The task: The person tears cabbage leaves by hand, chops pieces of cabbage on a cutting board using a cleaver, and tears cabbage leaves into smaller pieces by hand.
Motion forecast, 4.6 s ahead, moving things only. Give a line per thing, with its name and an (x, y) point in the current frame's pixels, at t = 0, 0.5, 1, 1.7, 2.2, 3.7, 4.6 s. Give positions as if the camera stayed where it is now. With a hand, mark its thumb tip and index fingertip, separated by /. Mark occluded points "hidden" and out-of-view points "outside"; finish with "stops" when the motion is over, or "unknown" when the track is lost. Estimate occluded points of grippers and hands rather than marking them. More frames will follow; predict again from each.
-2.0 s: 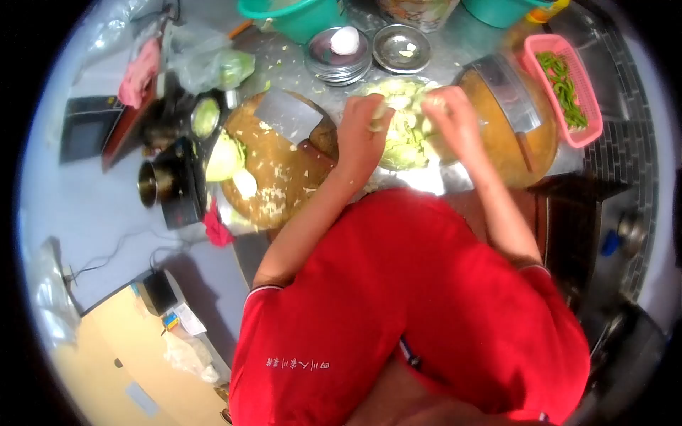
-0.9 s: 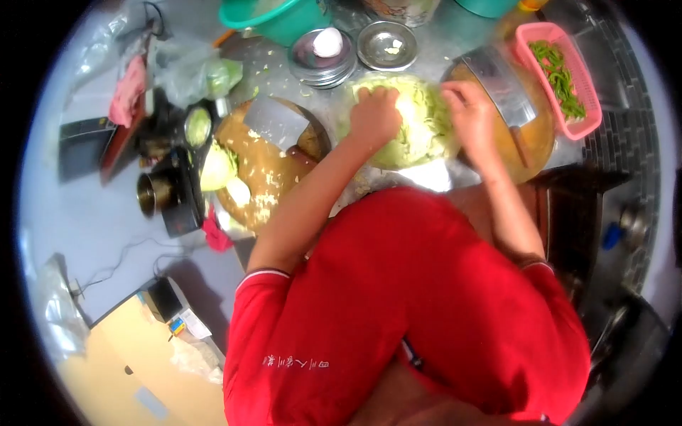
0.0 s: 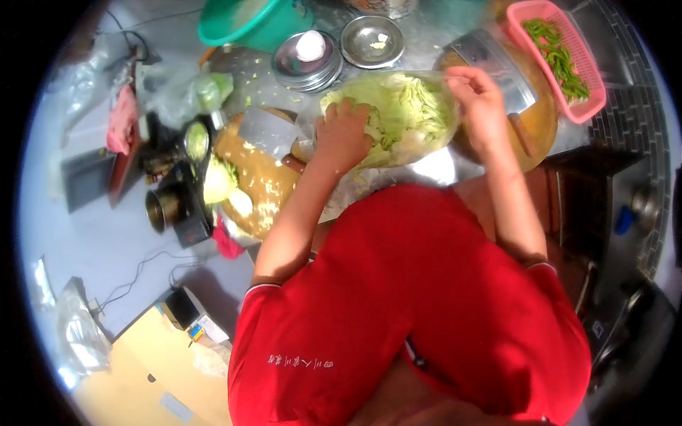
small pale cabbage chunk: (240, 201) (240, 201) (240, 201) (241, 198) (241, 196) (400, 127) (385, 120)
left hand: (366, 133)/(363, 112) (409, 121)/(407, 89) (330, 154)/(328, 143) (241, 192)/(233, 193) (241, 198)/(231, 196) (397, 131)/(382, 118) (379, 123)/(377, 118)
right hand: (451, 79)/(448, 70) (447, 75)/(437, 64) (456, 69)/(451, 60) (465, 86)/(465, 74) (289, 223)/(278, 211) (406, 120)/(403, 116) (390, 128)/(390, 115)

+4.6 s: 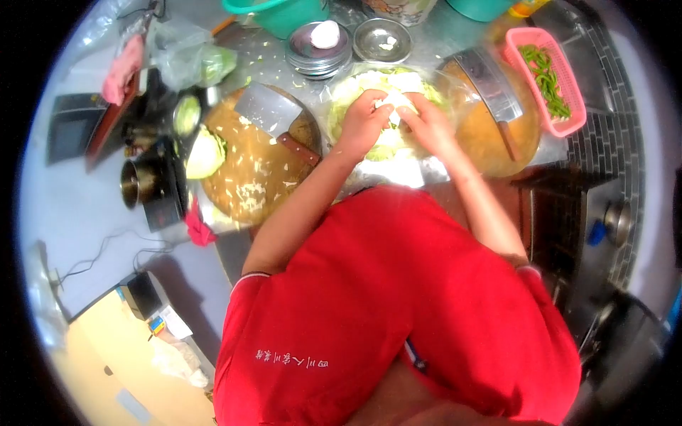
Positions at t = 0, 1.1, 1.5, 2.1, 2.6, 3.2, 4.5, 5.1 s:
small pale cabbage chunk: (395, 104) (378, 96) (395, 105) (395, 101) (395, 102) (406, 114) (410, 106) hidden
left hand: (391, 106)/(388, 102) (379, 100)/(373, 92) (385, 113)/(387, 104) (383, 93)/(388, 92) (394, 100)/(386, 104) (405, 138)/(398, 121) (397, 116)/(391, 108) (386, 110)/(393, 96)
right hand: (400, 111)/(399, 102) (403, 112)/(413, 95) (412, 121)/(414, 102) (398, 112)/(399, 98) (395, 99)/(406, 107) (407, 115)/(418, 104) (407, 104)/(414, 94) (422, 110)/(426, 105)

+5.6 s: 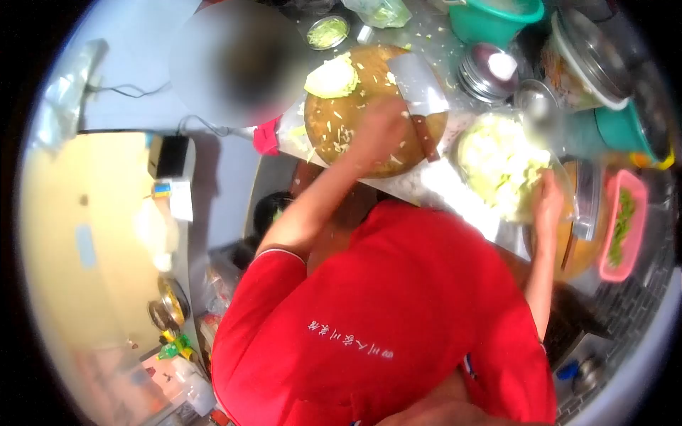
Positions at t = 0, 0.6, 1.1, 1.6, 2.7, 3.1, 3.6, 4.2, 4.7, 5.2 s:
wooden-handled cleaver: (419, 88) (419, 88) (419, 88) (419, 88) (419, 88) (419, 88) (419, 86) (415, 82) (400, 97) (427, 80)
large leafy cabbage wedge: (331, 78) (337, 78) (337, 88) (344, 94) (346, 98) (360, 107) (357, 96) (366, 116) (373, 122) (376, 121)
pale inner cabbage section: hidden hidden hidden hidden (338, 82) (294, 85) (300, 98) (295, 104) stops
left hand: (403, 121)/(407, 107) (328, 89)/(322, 70) (321, 93)/(321, 78) (326, 91)/(329, 81) (317, 70)/(325, 69) (265, 76)/(284, 70) (296, 99)/(290, 88) (363, 122)/(362, 106) (363, 134)/(356, 126) (374, 149)/(376, 117)
right hand: (540, 182)/(542, 171) (375, 136)/(385, 122) (343, 83)/(347, 86) (350, 98)/(350, 95) (353, 103)/(358, 97) (370, 112)/(378, 95) (401, 122)/(404, 103) (395, 135)/(408, 106) (395, 165)/(388, 128) (407, 153)/(412, 118)

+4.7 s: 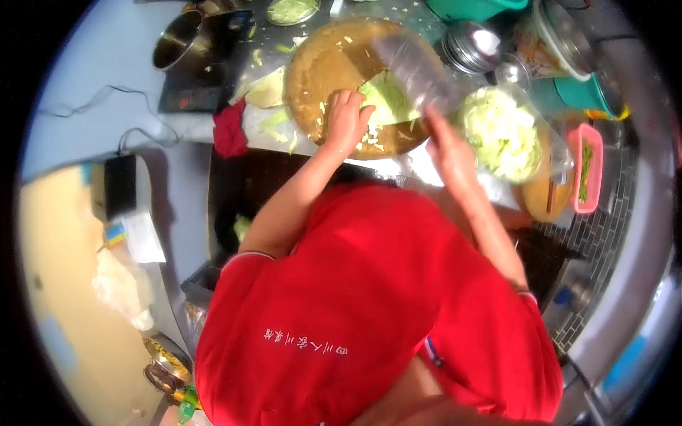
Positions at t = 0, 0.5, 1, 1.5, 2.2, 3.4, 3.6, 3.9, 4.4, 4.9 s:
wooden-handled cleaver: (413, 73) (443, 57) (411, 77) (383, 80) stops
large leafy cabbage wedge: (386, 100) (393, 98) (338, 69) (421, 136) (511, 136) (511, 146) (516, 149) (537, 150) (500, 129) (489, 143)
left hand: (372, 114)/(362, 106) (389, 129)/(390, 95) (322, 80)/(329, 67) (419, 132)/(427, 109) (518, 136)/(515, 123) (511, 141)/(510, 124) (510, 144)/(510, 128) (538, 139)/(538, 130) (509, 116)/(502, 108) (498, 131)/(492, 120)
right hand: (432, 144)/(430, 107) (441, 131)/(451, 97) (416, 133)/(418, 105) (445, 131)/(446, 126) (536, 145)/(558, 135) (549, 139)/(555, 128) (526, 147)/(512, 144) (549, 143)/(535, 133) (553, 140)/(560, 135) (521, 113)/(522, 105)

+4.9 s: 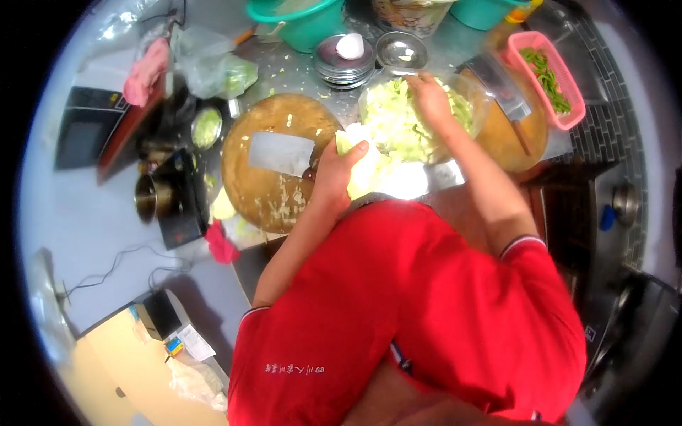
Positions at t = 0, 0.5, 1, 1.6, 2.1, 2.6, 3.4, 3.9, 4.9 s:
clear plastic bag of torn cabbage: (416, 119) (416, 119) (416, 119) (416, 119) (416, 119) (416, 119) (420, 117) (418, 113) (400, 124)
large leafy cabbage wedge: (362, 162) (389, 137) (407, 130) (422, 123) (435, 135) (434, 123) hidden hidden hidden
left hand: (363, 144)/(361, 133) (392, 128)/(392, 113) (398, 101)/(403, 98) (409, 98)/(421, 103) (436, 143)/(438, 127) (427, 118)/(436, 117) (397, 114)/(393, 90) (401, 121)/(404, 111) (236, 198)/(218, 192)
right hand: (411, 89)/(408, 79) (400, 142)/(400, 129) (410, 142)/(417, 137) (432, 120)/(438, 110) (442, 131)/(432, 128) (451, 113)/(431, 112) (460, 132)/(459, 105) (440, 107)/(432, 98) (328, 187)/(318, 173)

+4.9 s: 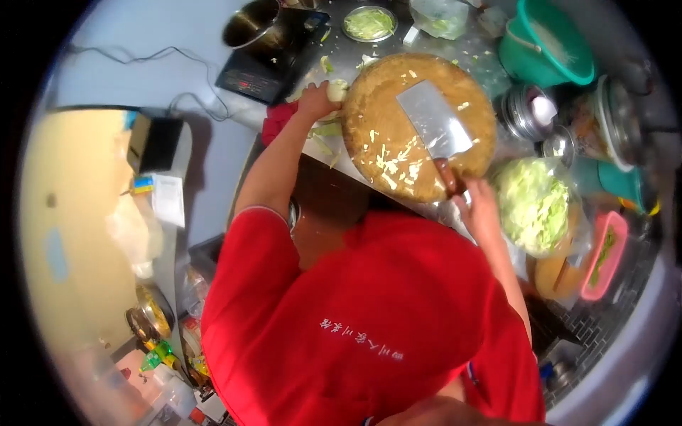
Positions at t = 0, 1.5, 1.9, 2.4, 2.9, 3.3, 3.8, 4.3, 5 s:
wooden-handled cleaver: (436, 122) (436, 122) (436, 122) (436, 122) (436, 122) (436, 122) (437, 121) (475, 142) (470, 149)
pale inner cabbage section: (336, 91) (412, 155) (403, 145) (403, 144) (446, 133) (388, 152) (407, 149) (414, 147) (434, 133)
small cabbage heart piece: hidden hidden hidden hidden (369, 129) (381, 80) stops
left hand: (341, 106)/(327, 83) (415, 137)/(414, 126) (400, 143)/(413, 120) (405, 139)/(408, 114) (366, 122)/(373, 101) (388, 94)/(379, 63) (398, 170)/(402, 149) (408, 148)/(406, 133) (441, 154)/(433, 135)
right hand: (459, 196)/(465, 180) (413, 154)/(419, 140) (399, 154)/(409, 138) (405, 148)/(418, 134) (453, 133)/(454, 123) (417, 170)/(388, 152) (449, 186)/(458, 159) (481, 213)/(492, 187) (475, 214)/(481, 183)

